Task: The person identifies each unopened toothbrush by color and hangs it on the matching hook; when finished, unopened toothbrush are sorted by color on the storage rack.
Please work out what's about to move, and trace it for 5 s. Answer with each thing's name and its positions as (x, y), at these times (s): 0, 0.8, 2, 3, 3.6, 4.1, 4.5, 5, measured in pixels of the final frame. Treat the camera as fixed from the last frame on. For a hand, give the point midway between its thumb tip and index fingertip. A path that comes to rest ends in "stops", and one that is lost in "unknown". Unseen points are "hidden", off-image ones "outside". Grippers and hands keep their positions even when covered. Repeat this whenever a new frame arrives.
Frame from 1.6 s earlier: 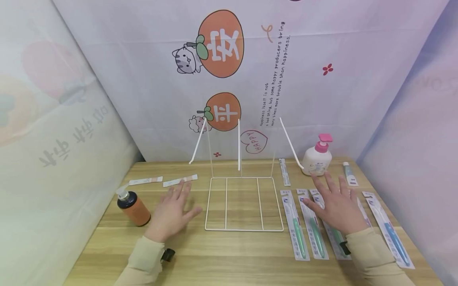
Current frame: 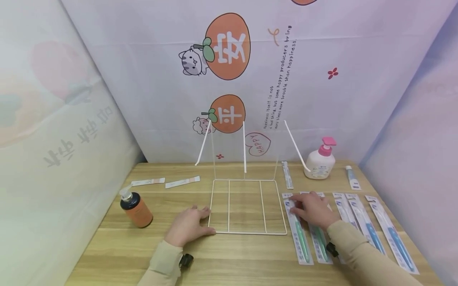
packaged green toothbrush: (298, 228) (299, 220) (250, 201) (242, 167) (241, 152) (242, 148) stops
right hand: (293, 206) (297, 194) (255, 190) (250, 158) (247, 141) (247, 139) (250, 139) (252, 141)

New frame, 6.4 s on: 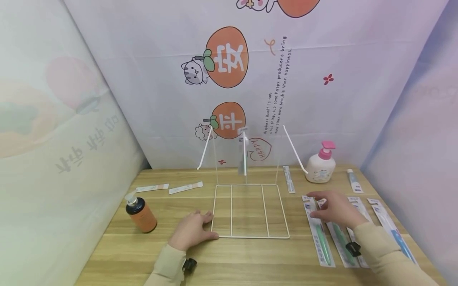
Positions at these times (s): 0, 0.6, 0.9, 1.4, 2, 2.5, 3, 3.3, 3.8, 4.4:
packaged green toothbrush: (318, 230) (318, 230) (320, 229) (323, 224) (310, 216) (281, 209) (265, 203) (257, 202) (249, 200) (244, 179)
right hand: (312, 206) (316, 210) (315, 209) (318, 201) (307, 192) (280, 188) (264, 190) (257, 190) (251, 189) (249, 171)

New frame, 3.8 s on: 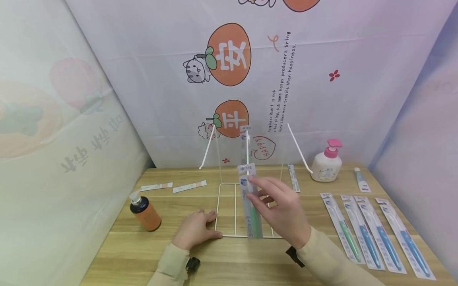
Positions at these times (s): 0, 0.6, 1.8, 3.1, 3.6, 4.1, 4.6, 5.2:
packaged green toothbrush: (250, 202) (246, 179) (246, 161) stops
packaged green toothbrush: (342, 228) (342, 228) (342, 228) (342, 228) (342, 228) (340, 229) (336, 224) (322, 221)
right hand: (254, 189) (252, 171) (252, 152) (321, 184) (339, 207) (336, 204) (336, 199) (324, 193)

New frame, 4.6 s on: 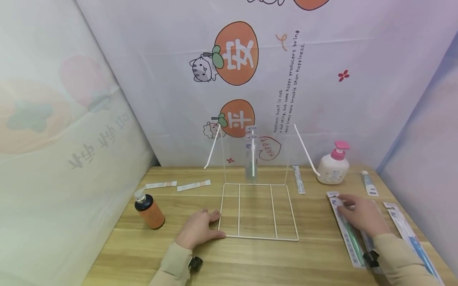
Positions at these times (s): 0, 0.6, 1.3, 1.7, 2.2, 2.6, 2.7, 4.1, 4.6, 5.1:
packaged green toothbrush: (347, 230) (332, 223) (284, 214) (268, 213) (258, 210) (255, 204) (255, 200) (249, 171) (252, 170) (253, 169)
right hand: (342, 202) (330, 196) (289, 194) (272, 197) (261, 196) (258, 191) (258, 189) (256, 162) (258, 163) (284, 178)

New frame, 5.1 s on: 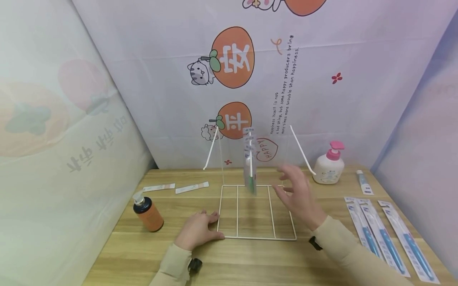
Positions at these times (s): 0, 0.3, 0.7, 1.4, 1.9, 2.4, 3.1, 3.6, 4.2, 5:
packaged blue toothbrush: (366, 233) (366, 233) (366, 233) (366, 233) (365, 233) (366, 229) (347, 216) (334, 215) (315, 209) (294, 170)
right hand: (281, 178) (318, 183) (360, 189) (361, 209) (359, 208) (362, 203) (350, 191) (341, 191) (324, 191) (305, 158)

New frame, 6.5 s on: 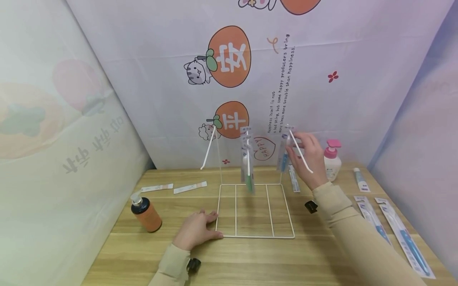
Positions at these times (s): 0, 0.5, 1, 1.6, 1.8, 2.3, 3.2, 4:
packaged blue toothbrush: (374, 221) (374, 221) (374, 221) (374, 221) (374, 221) (374, 221) (379, 230) (360, 210)
right hand: (294, 141) (301, 147) (328, 162) (375, 197) (377, 204) (372, 207) (374, 203) (354, 188)

